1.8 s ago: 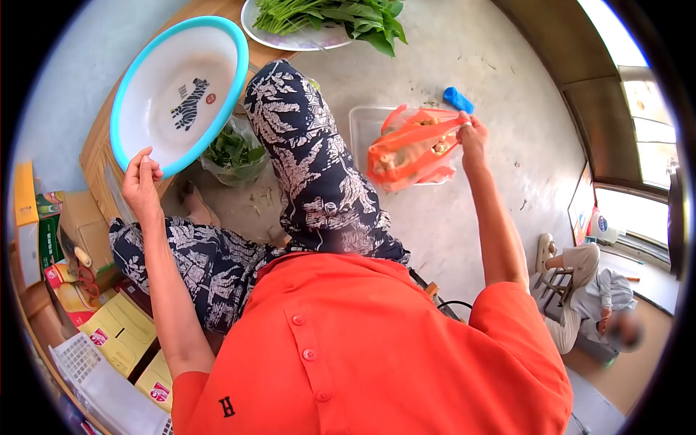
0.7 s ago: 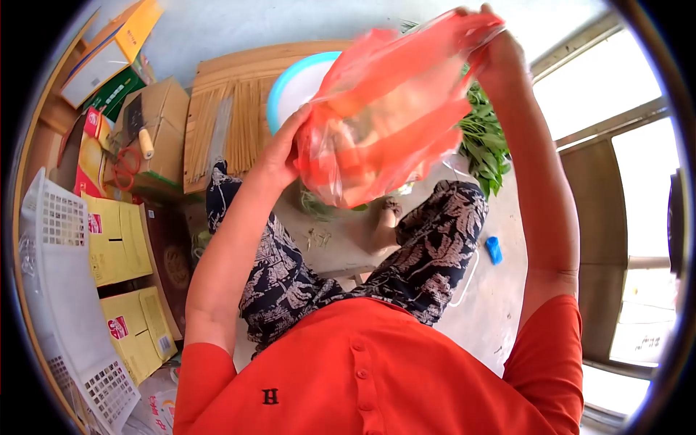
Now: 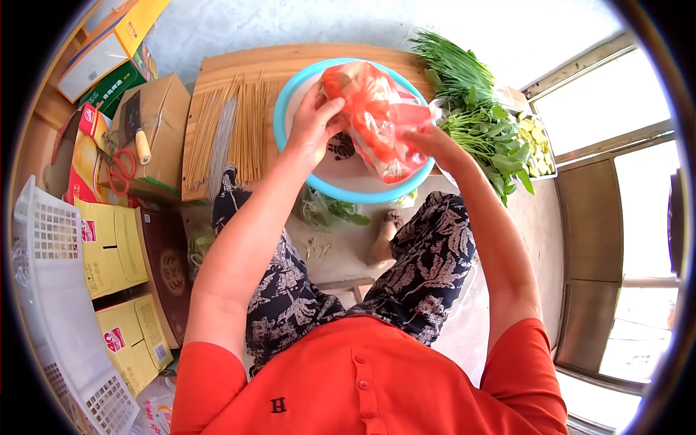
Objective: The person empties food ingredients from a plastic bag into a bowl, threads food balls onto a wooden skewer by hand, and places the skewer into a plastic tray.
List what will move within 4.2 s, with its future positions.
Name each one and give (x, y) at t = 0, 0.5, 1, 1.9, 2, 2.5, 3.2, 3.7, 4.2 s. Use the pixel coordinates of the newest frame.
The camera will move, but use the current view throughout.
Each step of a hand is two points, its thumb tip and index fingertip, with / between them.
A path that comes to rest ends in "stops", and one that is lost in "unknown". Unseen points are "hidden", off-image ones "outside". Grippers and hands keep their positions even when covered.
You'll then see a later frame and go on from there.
red striped plastic bag: (375, 117) (386, 102) (371, 110) (399, 113) (398, 114) (390, 116) (390, 135) (375, 140) (378, 135)
left hand: (342, 97)/(337, 81) (375, 118)/(351, 80) (384, 131)/(377, 104) (352, 108)/(353, 99) (349, 105)/(350, 106) (348, 70)/(351, 72) (392, 84)/(395, 86) (332, 102)/(347, 94) (339, 66)/(342, 68)
right hand: (402, 133)/(396, 135) (413, 93)/(403, 94) (353, 126)/(351, 129) (452, 98)/(444, 90) (452, 99)/(443, 90) (432, 101)/(424, 92) (413, 105)/(414, 86) (402, 120)/(401, 119) (408, 115)/(408, 109)

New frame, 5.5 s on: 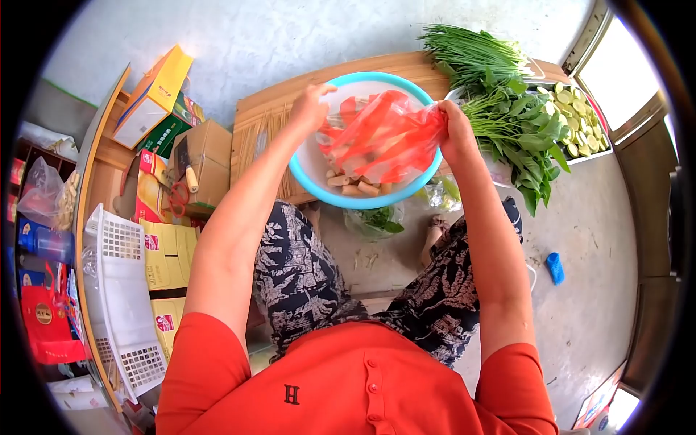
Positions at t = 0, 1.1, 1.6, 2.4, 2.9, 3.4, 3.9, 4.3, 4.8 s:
red striped plastic bag: (384, 136) (383, 124) (367, 114) (370, 139) (323, 145) (326, 170) (357, 154) (352, 171) (352, 163)
left hand: (327, 104)/(332, 89) (386, 70)/(382, 56) (353, 93)/(355, 88) (352, 134)/(343, 105) (278, 134)/(304, 111) (322, 140)/(339, 123) (312, 135)/(334, 130) (335, 139)/(323, 124) (309, 138)/(312, 130)
right hand: (440, 104)/(433, 107) (449, 101)/(442, 100) (451, 95)/(439, 92) (388, 113)/(372, 112) (423, 111)/(421, 99) (349, 149)/(346, 130) (376, 129)/(383, 119) (364, 137)/(361, 120) (369, 121)/(370, 111)

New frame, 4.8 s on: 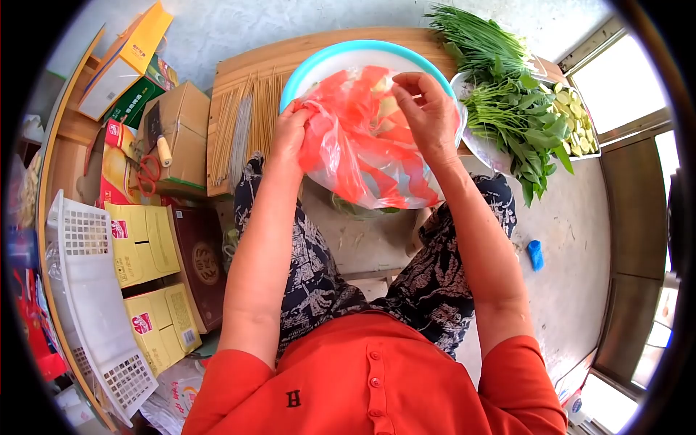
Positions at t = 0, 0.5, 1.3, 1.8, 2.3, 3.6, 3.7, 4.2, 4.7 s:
red striped plastic bag: (368, 139) (371, 146) (361, 154) (360, 152) (292, 133) (240, 287) (237, 289) (233, 288) (230, 289)
small pale food ball: hidden hidden (354, 120) (372, 116) (435, 100) hidden hidden hidden hidden
left hand: (315, 106)/(318, 96) (306, 105)/(311, 94) (330, 108)/(340, 97) (328, 102)/(346, 101) (240, 107)/(263, 97) (242, 317)/(240, 319) (245, 314)/(245, 316) (237, 285)/(235, 281) (263, 283)/(261, 279)
right hand: (397, 94)/(399, 83) (409, 93)/(403, 99) (401, 92)/(402, 94) (361, 121)/(365, 112) (440, 75)/(428, 76) (459, 123)/(453, 117) (469, 131)/(464, 123) (463, 153)/(460, 145) (461, 148)/(457, 139)

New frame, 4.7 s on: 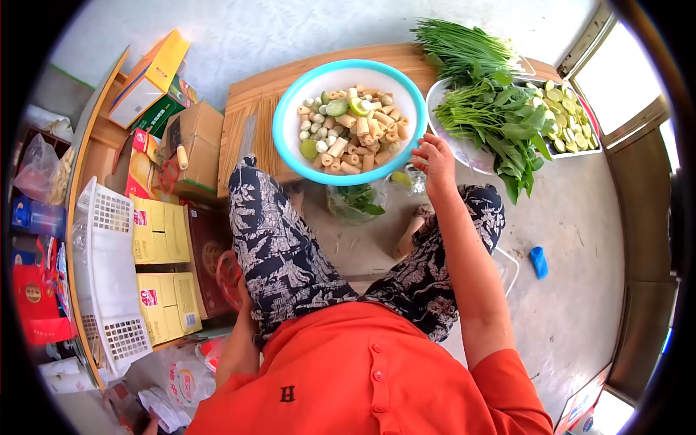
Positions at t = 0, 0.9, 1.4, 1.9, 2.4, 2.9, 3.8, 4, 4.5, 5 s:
clear plastic tray: (503, 272) (503, 272) (503, 272) (503, 272) (503, 272) (503, 272) (503, 272) (503, 272) (479, 267) (485, 268)
left hand: (262, 279)/(262, 275) (240, 143)/(244, 133) (382, 146)/(397, 138) (361, 115)/(366, 93) (313, 151)/(303, 152) (331, 157)/(329, 148) (330, 162)/(329, 154) (330, 163)/(327, 154) (333, 163)/(332, 160) (335, 168)/(331, 163)
right hand: (424, 144)/(423, 137) (426, 133)/(422, 128) (419, 136)/(416, 131) (414, 135)/(419, 131) (402, 145)/(404, 140) (434, 120)/(435, 110) (451, 301)/(442, 310) (452, 300)/(443, 305) (455, 293)/(447, 301) (473, 294)/(472, 299)

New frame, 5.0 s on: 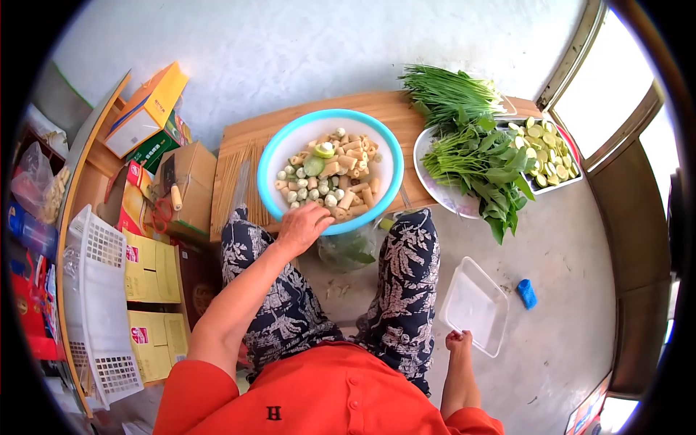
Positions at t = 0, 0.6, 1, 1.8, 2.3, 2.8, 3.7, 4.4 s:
clear plastic tray: (474, 307) (541, 279) (486, 127) (358, 95) (353, 97) (365, 105) stops
left hand: (330, 220)/(326, 215) (329, 239)/(332, 227) (332, 250)/(333, 237) (327, 244)/(330, 240) (328, 243)/(331, 240) (328, 249)/(329, 239) (326, 243)/(328, 228) (328, 248)/(329, 242)
right hand: (463, 330)/(462, 335) (525, 301)/(520, 298) (483, 164)/(479, 166) (343, 100)/(336, 106) (356, 91)/(355, 93) (359, 111)/(366, 119) (426, 198)/(427, 205) (408, 202)/(415, 202)

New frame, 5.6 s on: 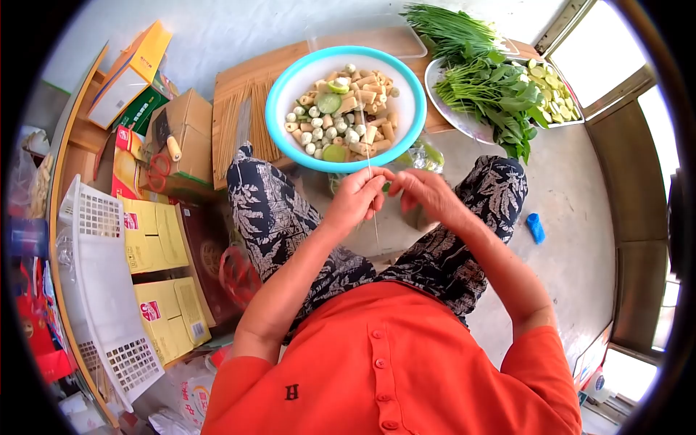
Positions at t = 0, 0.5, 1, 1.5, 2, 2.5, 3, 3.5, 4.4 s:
thin skewer: (369, 169) (401, 145) (413, 157) (403, 157) (401, 156) (400, 153) (399, 151) (380, 149) (381, 149)
pale green-speckled food ball: hidden hidden (370, 126) (370, 116) hidden hidden hidden (321, 93) (332, 89)
left hand: (379, 175)/(388, 179) (397, 163)/(393, 172) (370, 136)/(371, 120) (374, 123)/(373, 115) (357, 105)/(351, 98) (329, 96)/(329, 91) (322, 133)/(321, 117) (313, 90)/(320, 88) (323, 87)/(330, 86)
right hand: (397, 179)/(395, 192) (409, 119)/(401, 130) (423, 120)/(415, 128) (400, 131)/(385, 135) (399, 128)/(385, 128) (399, 132)/(385, 134) (398, 133)/(385, 135) (363, 128)/(350, 129) (366, 131)/(355, 132)

